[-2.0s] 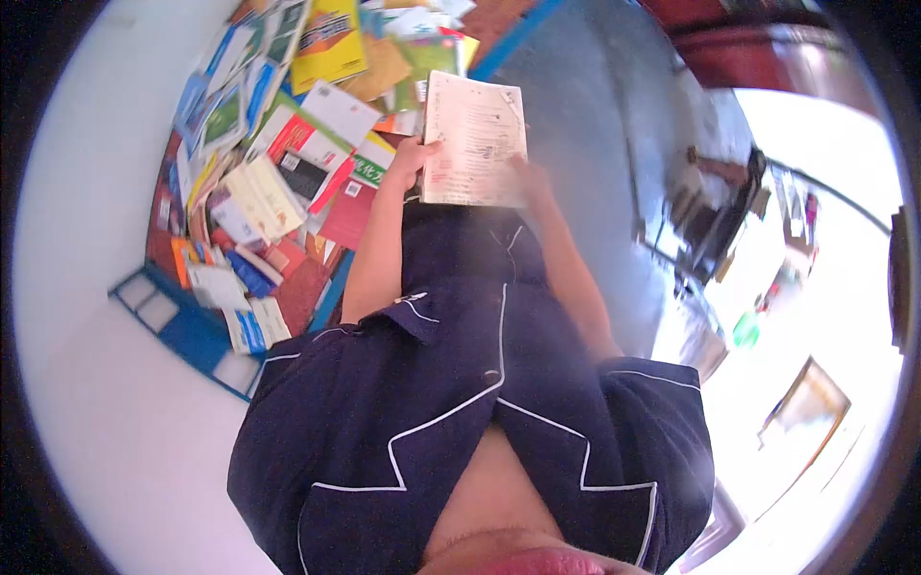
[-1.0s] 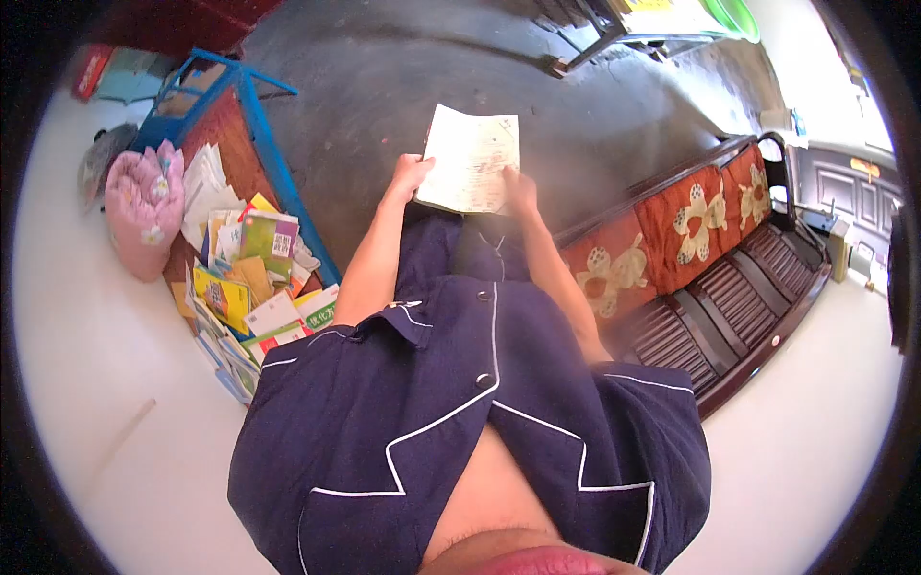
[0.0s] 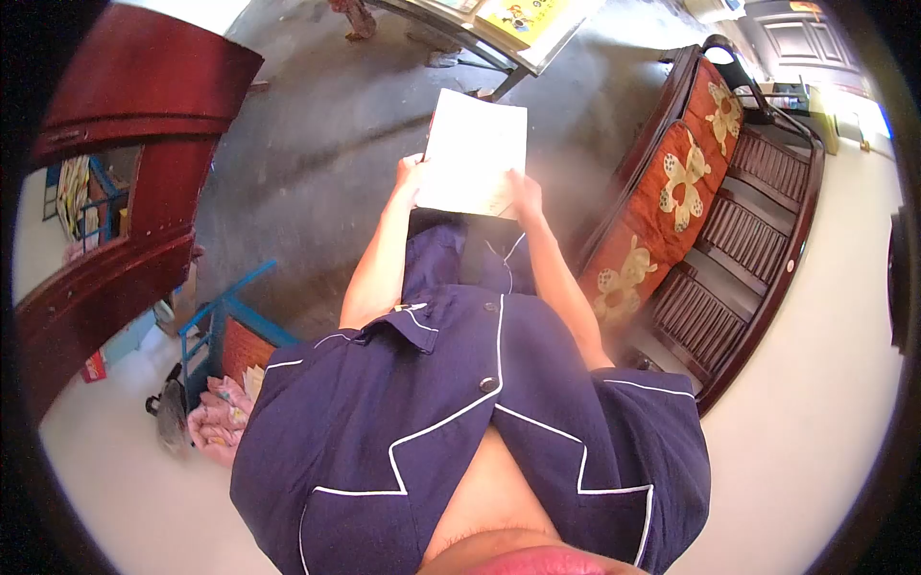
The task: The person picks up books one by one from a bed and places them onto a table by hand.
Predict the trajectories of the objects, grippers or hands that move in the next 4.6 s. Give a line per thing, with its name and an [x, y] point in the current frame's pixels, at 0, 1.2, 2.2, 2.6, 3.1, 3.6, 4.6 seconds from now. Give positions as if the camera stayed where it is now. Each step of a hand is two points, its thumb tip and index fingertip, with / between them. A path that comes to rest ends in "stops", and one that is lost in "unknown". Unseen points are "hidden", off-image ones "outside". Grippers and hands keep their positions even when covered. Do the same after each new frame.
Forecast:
worn white book with handwritten front page: [473, 154] [491, 19] outside outside outside outside [489, 7]
left hand: [435, 158]/[438, 162] [458, 7]/[459, 12] outside outside outside outside outside
right hand: [513, 169]/[505, 175] [532, 17]/[527, 25] outside/[488, 6] outside outside/[474, 1] outside [507, 33]/[508, 33]

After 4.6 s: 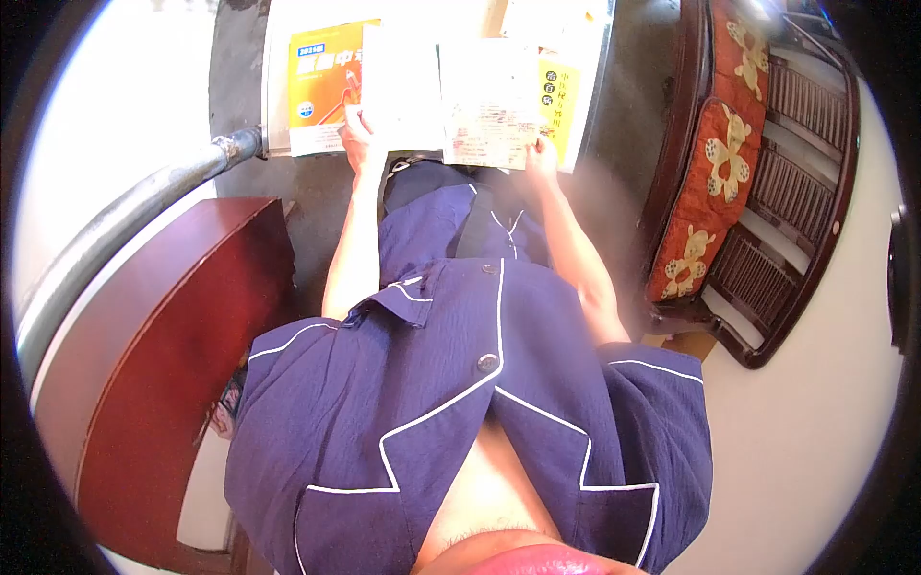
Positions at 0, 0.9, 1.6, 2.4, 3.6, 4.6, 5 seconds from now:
worn white book with handwritten front page: [489, 106] [432, 94] stops
pink and blue history textbook: [400, 89] [478, 98] [437, 92] [444, 89] [448, 95] [530, 107] [533, 109]
left hand: [369, 112]/[366, 115] [454, 131]/[445, 133] [417, 118]/[407, 108] [421, 123]/[404, 107] [416, 119]/[408, 116] [498, 131]/[487, 121] [505, 135]/[495, 121]
right hand: [527, 143]/[526, 138] [524, 139]/[530, 130] [465, 147]/[468, 132] [458, 136]/[471, 127] [465, 136]/[475, 128] [561, 152]/[567, 146] [569, 167]/[576, 162]

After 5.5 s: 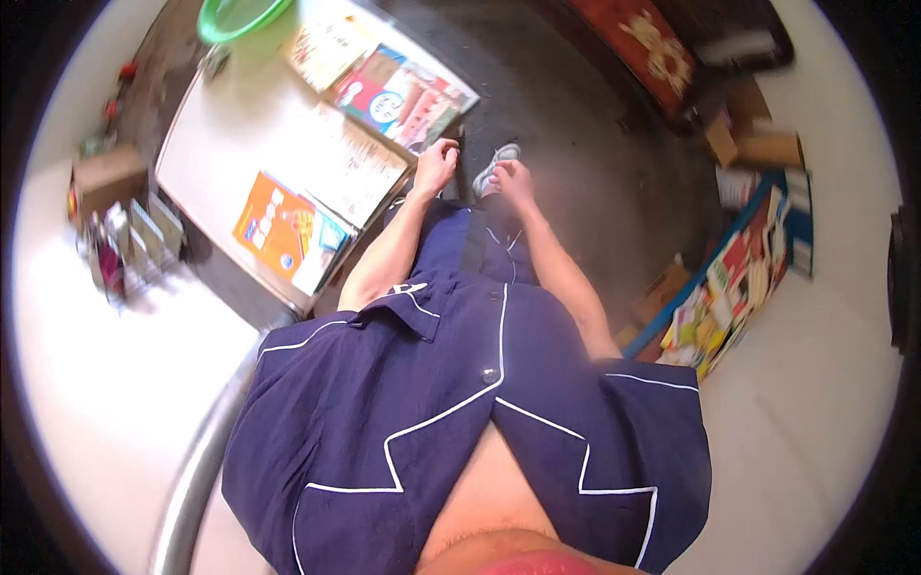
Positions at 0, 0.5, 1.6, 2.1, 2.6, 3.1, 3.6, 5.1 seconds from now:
left hand: [453, 150]/[454, 146] [565, 219]/[561, 217] [694, 277]/[689, 277] [707, 281]/[702, 281] [736, 284]/[732, 285] [751, 276]/[747, 278] [767, 272]/[763, 271] [760, 263]/[755, 261]
right hand: [497, 168]/[496, 165] [583, 256]/[581, 251] [687, 301]/[683, 297] [697, 300]/[692, 296] [731, 306]/[728, 303] [749, 291]/[746, 287] [759, 280]/[757, 277] [759, 280]/[755, 280]

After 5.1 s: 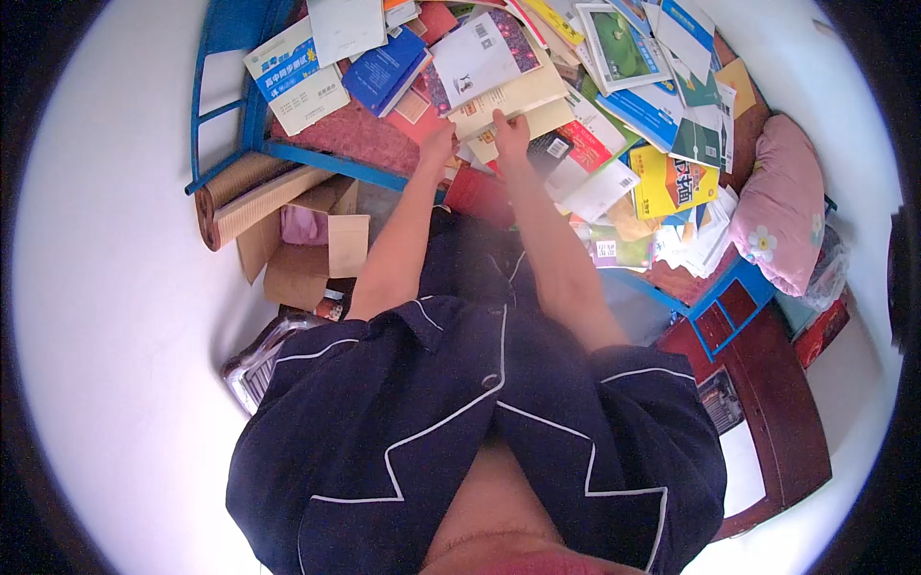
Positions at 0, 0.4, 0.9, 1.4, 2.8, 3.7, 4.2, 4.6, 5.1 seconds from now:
lime green book with cream back: [507, 101] [530, 146] [491, 222] [542, 241] [513, 414] [496, 433] [494, 445] [491, 446] [486, 437]
left hand: [453, 127]/[457, 129] [452, 143]/[462, 153] [435, 190]/[460, 198] [502, 251]/[510, 247] [530, 414]/[523, 404] [514, 437]/[512, 430] [508, 450]/[507, 445] [506, 450]/[506, 445] [504, 442]/[508, 439]
right hand: [495, 112]/[500, 116] [532, 178]/[542, 180] [541, 264]/[541, 255] [535, 287]/[537, 276] [499, 427]/[499, 420] [487, 440]/[490, 433] [486, 449]/[487, 444] [485, 453]/[485, 448] [482, 443]/[481, 439]

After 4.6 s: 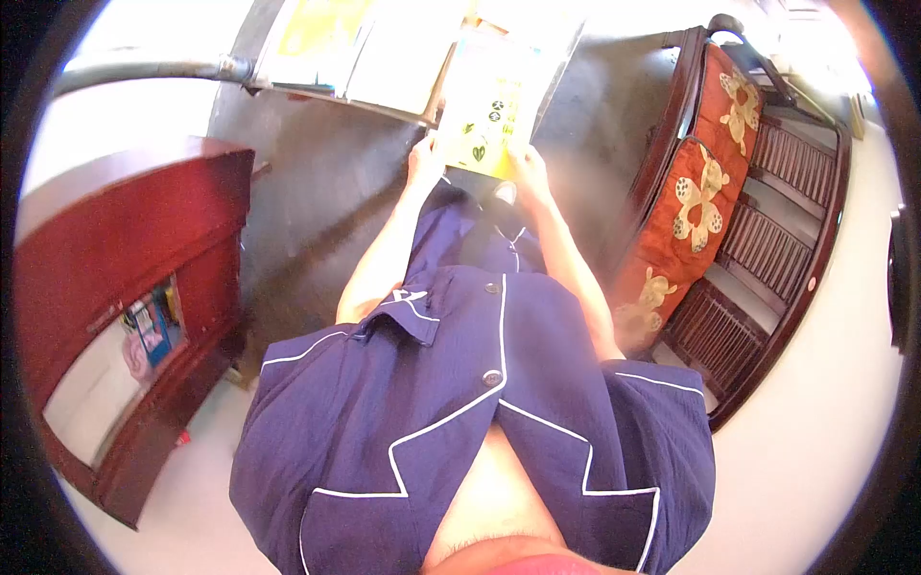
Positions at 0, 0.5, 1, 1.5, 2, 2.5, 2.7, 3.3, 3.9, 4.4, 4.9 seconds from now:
pink and blue history textbook: [497, 50] [472, 86] [437, 91] [409, 86] [408, 74] [407, 61] [407, 61] [407, 61] [407, 61] [407, 61] hidden
lime green book with cream back: [485, 125] [496, 112] [501, 105] [490, 98] [493, 96] stops
left hand: [443, 140]/[441, 146] [444, 112]/[432, 113] [402, 92]/[404, 98] [357, 93]/[364, 94] [367, 94]/[354, 86] [458, 86]/[460, 80] [455, 83]/[450, 71] [452, 86]/[458, 81] [473, 147]/[480, 149] [447, 293]/[454, 296] [420, 368]/[423, 366]
right hand: [511, 148]/[508, 145] [512, 140]/[513, 141] [519, 133]/[520, 127] [511, 126]/[514, 119] [509, 123]/[512, 117] [503, 117]/[511, 113] [498, 120]/[517, 118] [494, 121]/[520, 117] [462, 190]/[480, 195] [424, 305]/[429, 304] [396, 380]/[400, 371]

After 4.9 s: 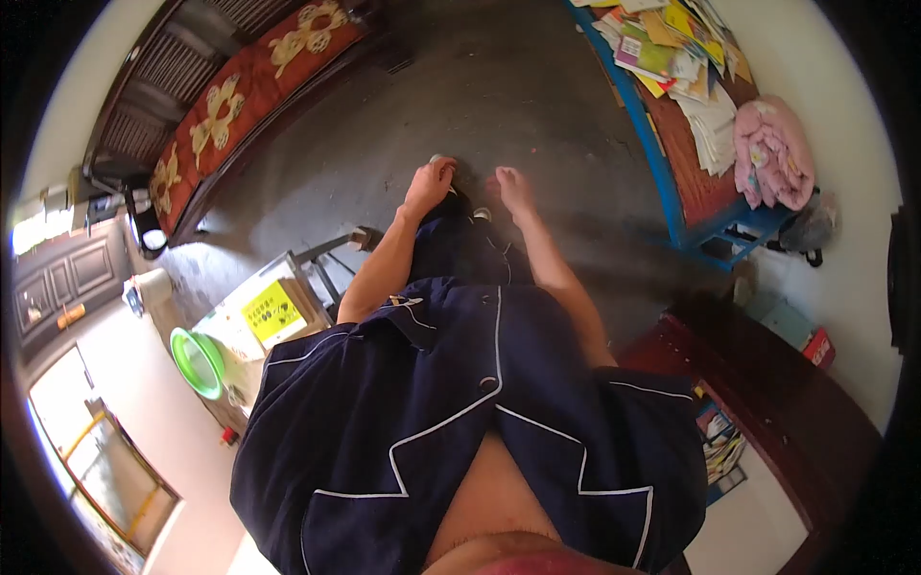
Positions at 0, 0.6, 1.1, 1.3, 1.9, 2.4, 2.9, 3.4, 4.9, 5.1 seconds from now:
left hand: [450, 168]/[452, 163] [525, 50]/[528, 52] [559, 21]/[560, 24] outside/[566, 1] outside outside outside outside outside outside
right hand: [500, 169]/[495, 170] [552, 73]/[546, 77] [582, 45]/[575, 47] [582, 34]/[579, 38] outside outside outside outside outside outside

